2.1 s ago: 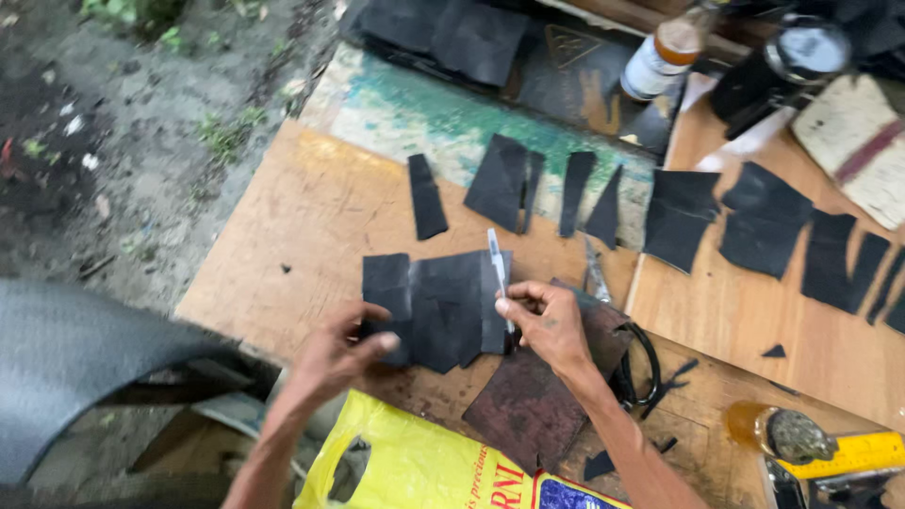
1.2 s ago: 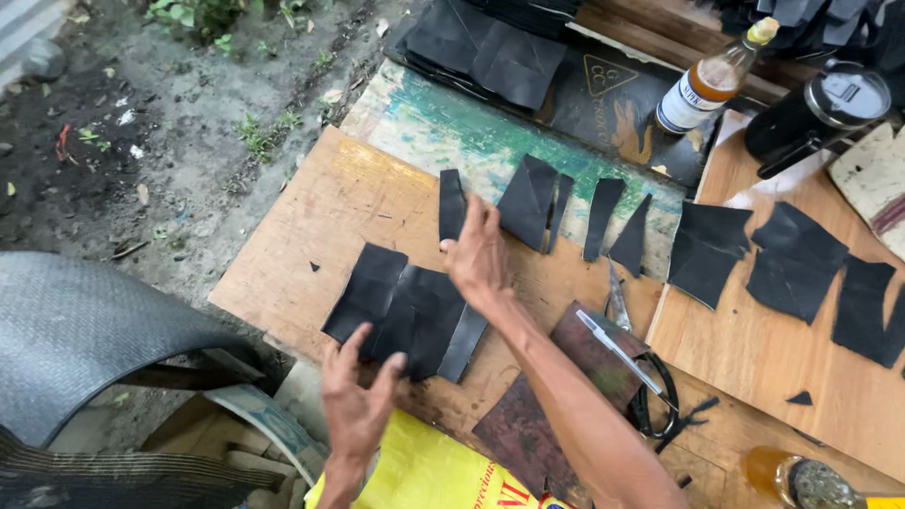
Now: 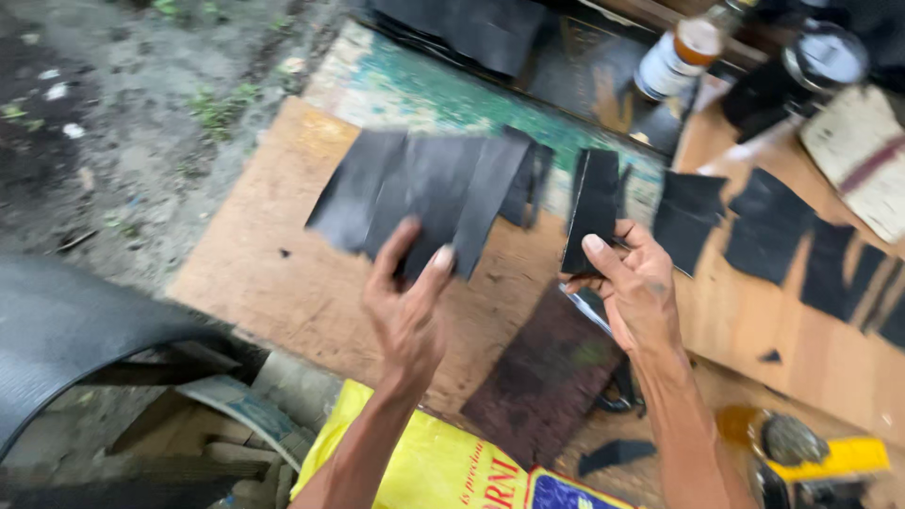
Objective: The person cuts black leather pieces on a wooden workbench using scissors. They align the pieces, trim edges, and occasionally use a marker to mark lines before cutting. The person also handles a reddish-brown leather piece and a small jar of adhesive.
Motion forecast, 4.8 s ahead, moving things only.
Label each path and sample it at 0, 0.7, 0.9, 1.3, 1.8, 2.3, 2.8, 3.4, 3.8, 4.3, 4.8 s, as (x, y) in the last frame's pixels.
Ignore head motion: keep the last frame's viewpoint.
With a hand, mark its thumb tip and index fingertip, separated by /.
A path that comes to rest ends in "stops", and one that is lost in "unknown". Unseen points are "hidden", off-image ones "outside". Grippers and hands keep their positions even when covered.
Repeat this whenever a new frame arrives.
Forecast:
black leather patchwork panel: (417, 195) (521, 223) (521, 225) (523, 231) (519, 234) (523, 232) (519, 230) (524, 237) stops
tapered black leather strip: (593, 211) (640, 244) (639, 246) (635, 244) (628, 243) (639, 240) (630, 241) (625, 241) (625, 237) (618, 238) (617, 240)
left hand: (444, 253)/(413, 219) (570, 288)/(527, 240) (569, 291)/(531, 245) (568, 293)/(531, 252) (564, 294)/(527, 253) (567, 294)/(532, 256) (565, 288)/(526, 250) (565, 292)/(525, 255) stops
right hand: (592, 240)/(593, 224) (623, 275)/(633, 255) (622, 277)/(631, 255) (619, 276)/(630, 253) (613, 279)/(624, 252) (618, 279)/(631, 252) (616, 275)/(625, 251) (611, 276)/(623, 253) (602, 277)/(625, 249) stops

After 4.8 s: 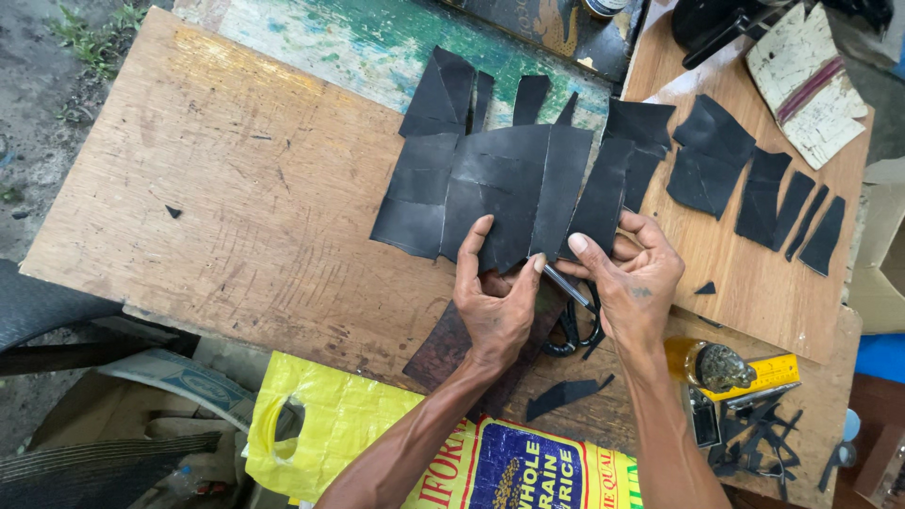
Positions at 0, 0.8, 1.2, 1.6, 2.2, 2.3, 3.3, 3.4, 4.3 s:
black leather patchwork panel: (484, 195) (474, 201) (440, 244) (437, 270) (437, 283) (436, 283) (437, 290) (436, 290) (439, 302)
tapered black leather strip: (598, 199) (592, 207) (547, 226) (536, 234) (536, 239) (537, 242) (541, 247) (541, 248) (542, 255)
left hand: (537, 259)/(490, 216) (530, 264)/(489, 226) (463, 351)/(453, 283) (481, 257)/(497, 191) (488, 257)/(507, 216) (488, 257)/(507, 216) (490, 264)/(514, 229) (491, 264)/(517, 230) (502, 270)/(517, 235)
right hand: (578, 237)/(599, 209) (555, 247)/(592, 213) (523, 277)/(545, 227) (521, 285)/(552, 230) (523, 283)/(538, 242) stops

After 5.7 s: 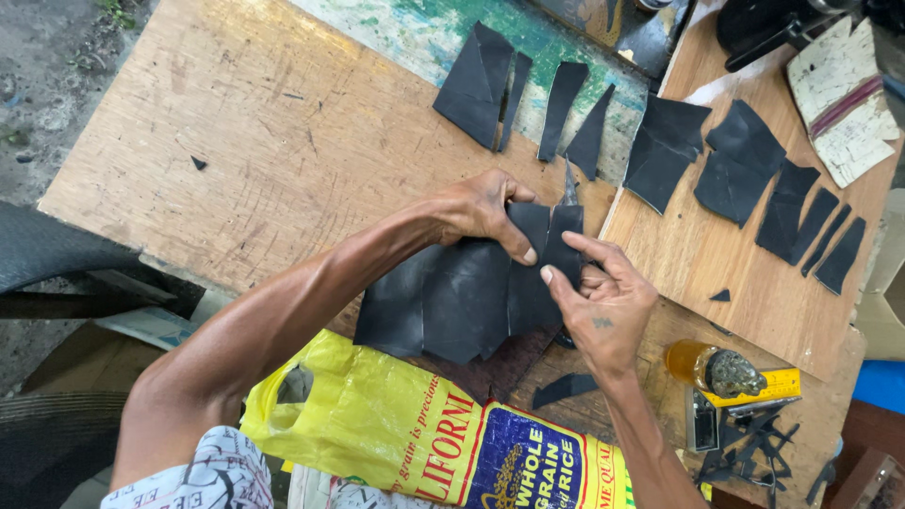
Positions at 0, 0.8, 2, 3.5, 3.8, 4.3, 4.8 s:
black leather patchwork panel: (457, 290) (456, 291) (457, 289) (450, 242) (445, 240) (436, 246) (436, 240)
tapered black leather strip: (563, 262) (562, 271) (560, 285) (545, 250) (536, 259) (526, 261) (527, 257)
left hand: (526, 264)/(549, 231) (530, 259)/(554, 221) (536, 252)/(549, 210) (480, 367)/(488, 334) (486, 298)/(485, 277) stops
right hand: (547, 272)/(567, 231) (551, 272)/(567, 235) (566, 249)/(576, 221) (533, 240)/(576, 208) (537, 257)/(563, 217) (512, 292)/(554, 239) (508, 306)/(553, 237)

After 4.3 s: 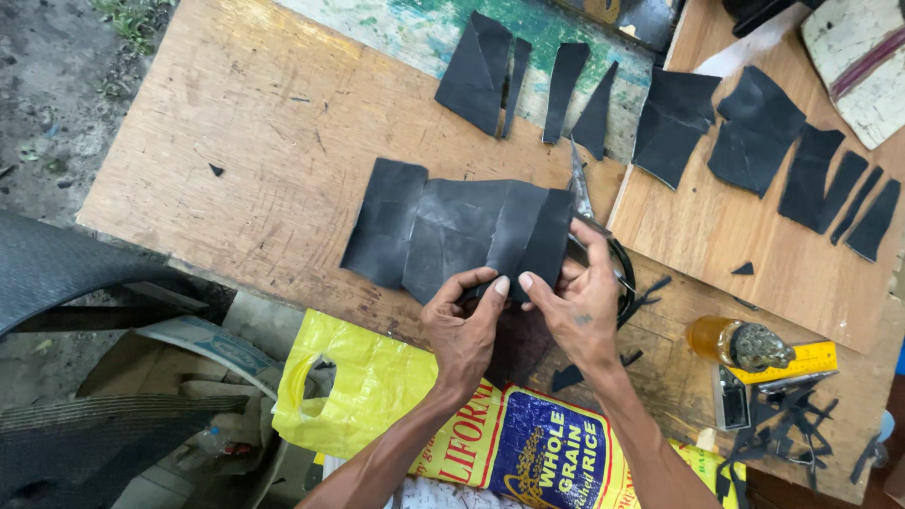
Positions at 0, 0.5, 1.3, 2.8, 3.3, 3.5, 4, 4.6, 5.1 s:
black leather patchwork panel: (447, 233) (446, 227) (434, 228) (408, 287) stops
tapered black leather strip: (544, 245) (545, 240) (532, 235) (485, 220) (485, 220) (485, 220) hidden hidden hidden
white and gray pen: (601, 233) (601, 233) (601, 233) (623, 306) (640, 254) (512, 199) (497, 209) (516, 204) (529, 201)
reddish-brown rectangular leather piece: (523, 328) (523, 328) (523, 328) (523, 328) (395, 232) (384, 216) (393, 221) (409, 215) (416, 213)
left hand: (501, 281)/(495, 269) (499, 281)/(494, 264) (481, 276)/(485, 264) (494, 387)/(468, 349) (297, 221)/(281, 180) (309, 192)/(292, 163) (324, 219)/(305, 183) (338, 216)/(320, 194) (337, 216)/(320, 196)
right hand: (523, 273)/(564, 218) (520, 287)/(562, 216) (517, 281)/(545, 216) (610, 339)/(642, 317) (597, 281)/(611, 257) (501, 231)/(507, 210) (489, 237)/(493, 214) (512, 224)/(513, 209) (517, 223)/(516, 207)

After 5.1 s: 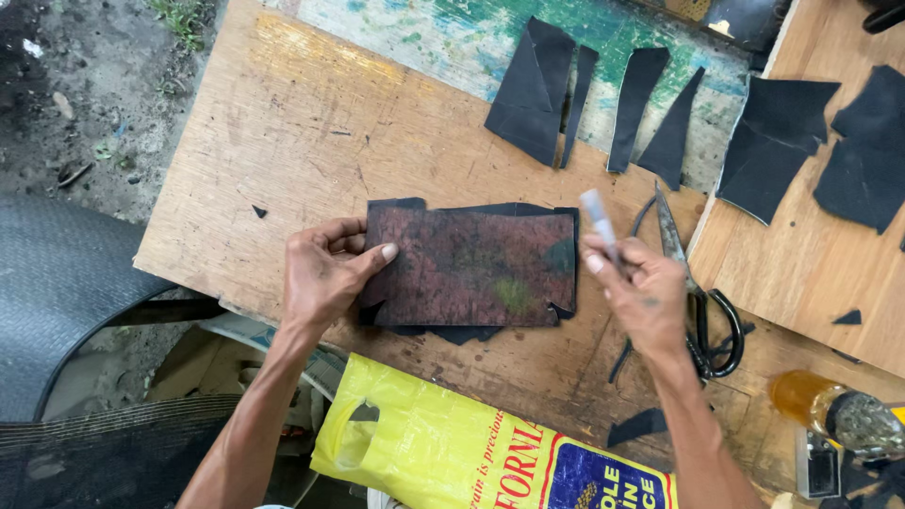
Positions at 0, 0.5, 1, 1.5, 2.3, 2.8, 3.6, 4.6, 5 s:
white and gray pen: (605, 235) (597, 240) (579, 256) (574, 253) (570, 263) (572, 268) (574, 267) (584, 259) (577, 259)
left hand: (388, 251)/(371, 225) (392, 248)/(373, 227) (388, 250)/(371, 244) (387, 247)/(358, 242) (370, 284)/(384, 230) (366, 286)/(377, 222) (369, 288)/(380, 222) (364, 286)/(376, 217) (368, 269)/(374, 227)
right hand: (588, 259)/(588, 239) (578, 262)/(582, 242) (573, 268)/(579, 240) (573, 265)/(579, 246) (568, 272)/(572, 241) (568, 274)/(572, 238) (565, 269)/(569, 234) (572, 268)/(573, 232) (577, 268)/(569, 233)

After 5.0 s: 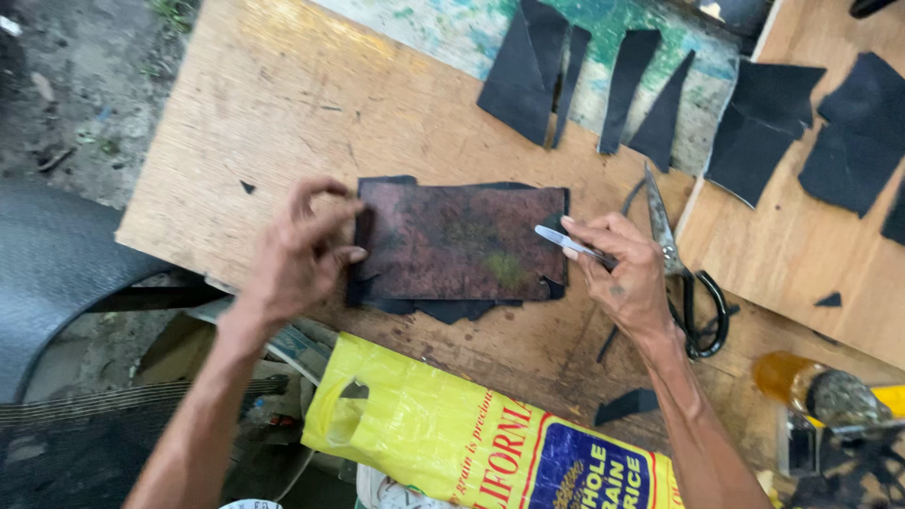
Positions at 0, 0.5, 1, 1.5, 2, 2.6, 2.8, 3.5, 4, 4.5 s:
white and gray pen: (574, 245) (577, 245) (578, 247) (574, 247) (557, 246) (599, 225) (621, 232) (607, 215) stops
left hand: (364, 253)/(370, 210) (374, 292)/(374, 231) (368, 278)/(376, 226) (367, 278)/(374, 228) (337, 245)/(353, 218) (464, 296)/(477, 255) (462, 295)/(485, 253) (464, 303)/(483, 248) (457, 294)/(465, 251) (367, 299)/(360, 275)
right hand: (573, 253)/(566, 218) (570, 255)/(568, 222) (567, 256)/(568, 224) (567, 257)/(568, 223) (550, 265)/(566, 227) (597, 250)/(608, 227) (624, 256)/(640, 218) (563, 269)/(559, 242) (537, 277)/(534, 229) (519, 288)/(521, 238)

